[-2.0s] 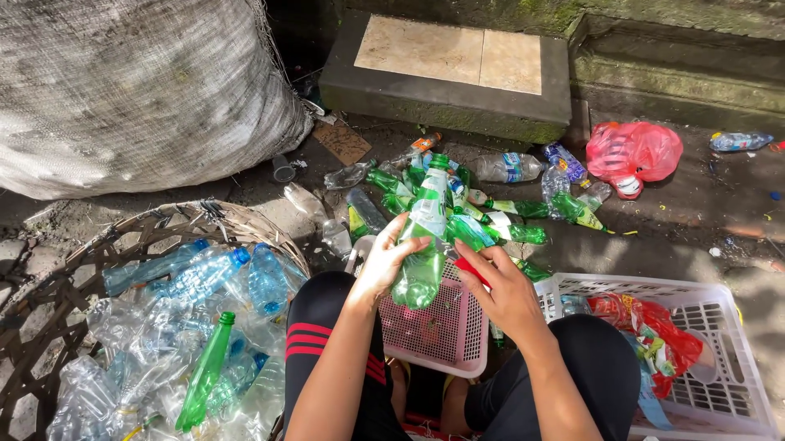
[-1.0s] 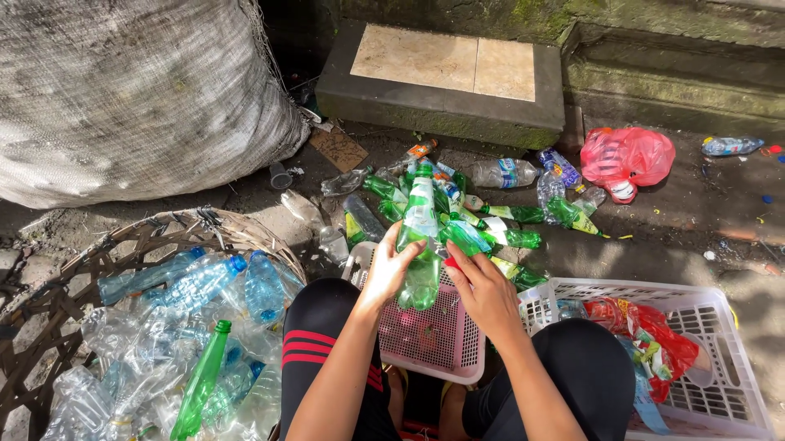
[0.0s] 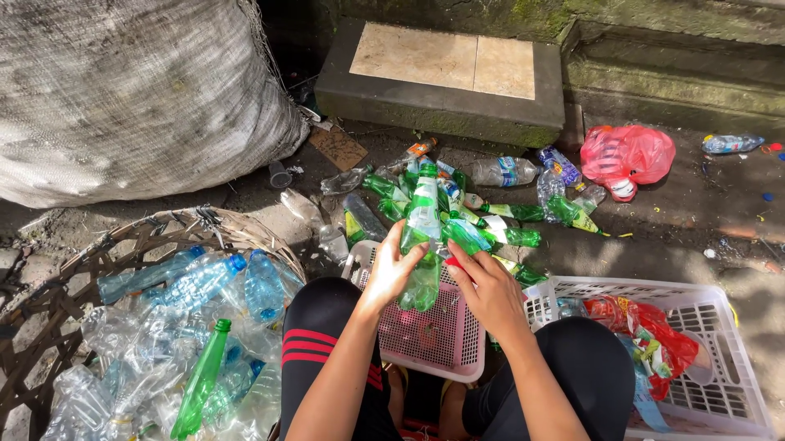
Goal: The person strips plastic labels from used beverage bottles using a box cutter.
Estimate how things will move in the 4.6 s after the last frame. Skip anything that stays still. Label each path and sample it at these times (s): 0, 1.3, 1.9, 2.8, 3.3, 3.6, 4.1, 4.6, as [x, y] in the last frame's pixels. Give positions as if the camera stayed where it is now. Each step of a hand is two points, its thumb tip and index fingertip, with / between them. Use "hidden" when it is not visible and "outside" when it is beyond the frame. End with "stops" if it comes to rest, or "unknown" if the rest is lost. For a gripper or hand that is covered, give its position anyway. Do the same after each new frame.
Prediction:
green plastic bottle with white label: [422, 239] [424, 240] [436, 254] [426, 276] [423, 277] [423, 288] [421, 254] [423, 250]
red box cutter: [453, 262] [453, 262] [489, 251] [461, 290] [455, 287] [453, 282] [451, 276] [448, 269]
left hand: [433, 249]/[422, 223] [433, 249]/[422, 225] [440, 260]/[436, 235] [429, 281]/[436, 255] [423, 280]/[431, 260] [426, 287]/[434, 269] [429, 260]/[427, 234] [437, 258]/[426, 229]
right hand: [451, 272]/[447, 245] [451, 270]/[448, 243] [488, 258]/[496, 224] [459, 291]/[441, 257] [456, 288]/[435, 265] [465, 258]/[454, 231] [454, 278]/[449, 243] [449, 271]/[434, 243]

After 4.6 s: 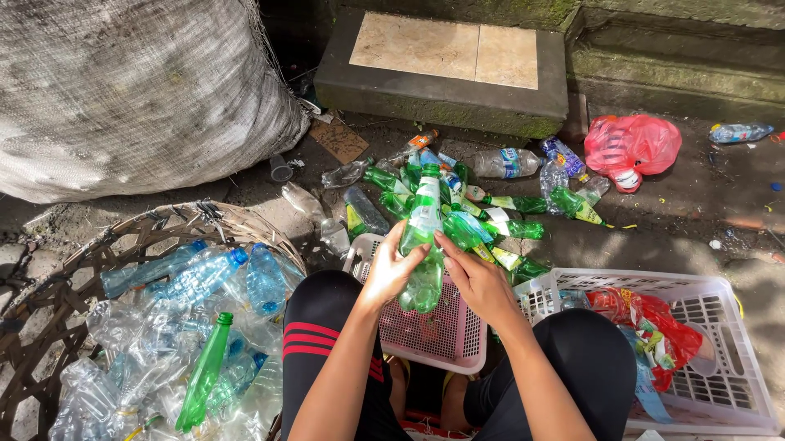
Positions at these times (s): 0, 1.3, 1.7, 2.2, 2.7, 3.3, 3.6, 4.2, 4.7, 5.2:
green plastic bottle with white label: [423, 241] [422, 239] [428, 241] [429, 238] [454, 257] [427, 242] [430, 244] stops
red box cutter: [449, 260] hidden hidden [458, 262] [461, 263] [465, 264] [464, 261] [457, 252] [456, 250] [464, 259]
left hand: [438, 249]/[427, 220] [436, 245]/[427, 219] [437, 246]/[428, 219] [437, 253]/[426, 221] [455, 270]/[447, 240] [436, 248]/[425, 220] [442, 253]/[427, 222] [441, 251]/[425, 224] [441, 251]/[425, 225] [442, 253]/[431, 230]
right hand: [450, 262]/[435, 234] [452, 261]/[440, 232] [459, 260]/[459, 223] [448, 259]/[457, 215] [483, 231]/[493, 199] [456, 262]/[461, 234] [457, 259]/[469, 220] [449, 250]/[461, 214] [450, 245]/[463, 210] [452, 251]/[443, 221]

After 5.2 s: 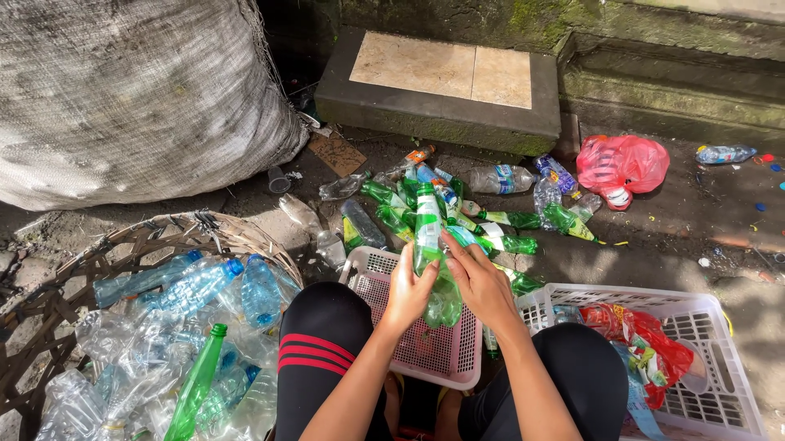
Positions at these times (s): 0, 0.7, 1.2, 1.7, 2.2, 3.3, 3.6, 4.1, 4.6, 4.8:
green plastic bottle with white label: [433, 255] [430, 263] [434, 261] [433, 263] [435, 261] [444, 275] [433, 263] [425, 262] [428, 276] [426, 275]
red box cutter: [461, 271] [472, 284] [471, 280] [470, 275] [466, 269] [486, 258] [491, 255] [469, 272] stops
left hand: [440, 265]/[429, 242] [434, 267]/[432, 245] [436, 265]/[434, 241] [441, 271]/[438, 244] [440, 273]/[434, 243] [450, 283]/[447, 259] [434, 263]/[432, 244] [437, 259]/[429, 245] [443, 276]/[436, 257] [441, 273]/[433, 256]
right hand: [450, 263]/[441, 234] [466, 256]/[450, 242] [465, 261]/[461, 231] [456, 273]/[469, 229] [454, 263]/[468, 223] [514, 241]/[535, 220] [474, 260]/[486, 250] [458, 278]/[468, 259] [463, 270]/[476, 261] [460, 276]/[474, 269]

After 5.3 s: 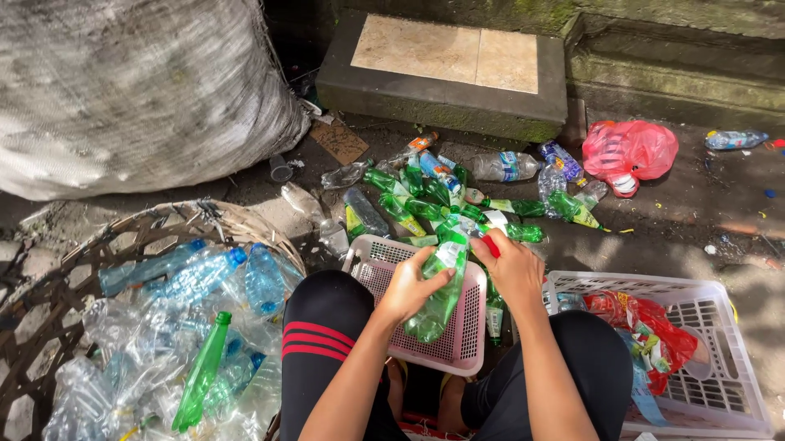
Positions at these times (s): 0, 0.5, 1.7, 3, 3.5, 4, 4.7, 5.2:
green plastic bottle with white label: [442, 278] [427, 264] [429, 254] [419, 264] [417, 258] [418, 264] [418, 258] [427, 261]
red box cutter: [488, 245] [470, 258] [487, 245] [456, 277] [457, 290] [458, 280] [443, 274] [474, 275]
left hand: [454, 278]/[446, 259] [436, 268]/[430, 245] [420, 239]/[428, 235] [428, 276]/[425, 244] [423, 266]/[417, 243] [426, 276]/[420, 242] [425, 270]/[417, 240] [440, 266]/[432, 235]
right hand: [473, 242]/[487, 244] [456, 260]/[473, 260] [478, 243]/[480, 217] [455, 279]/[434, 254] [450, 267]/[434, 240] [457, 277]/[438, 249] [443, 274]/[428, 243] [477, 241]/[483, 216]

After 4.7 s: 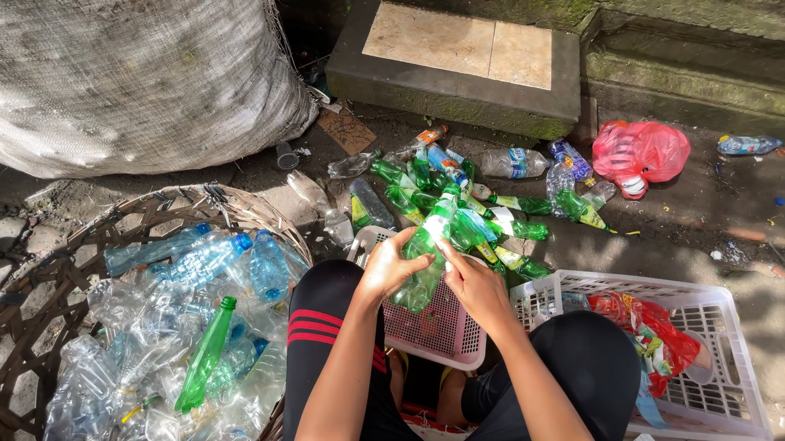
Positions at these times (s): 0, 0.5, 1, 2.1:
green plastic bottle with white label: [427, 251] [436, 254] [446, 243] [440, 241]
red box cutter: [451, 268] [484, 270] [550, 261] [472, 261]
left hand: [433, 263]/[426, 233] [449, 260]/[442, 228] [439, 257]/[442, 226] [437, 253]/[432, 220]
right hand: [451, 268]/[438, 236] [488, 236]/[494, 211] [567, 229]/[571, 202] [458, 263]/[475, 254]

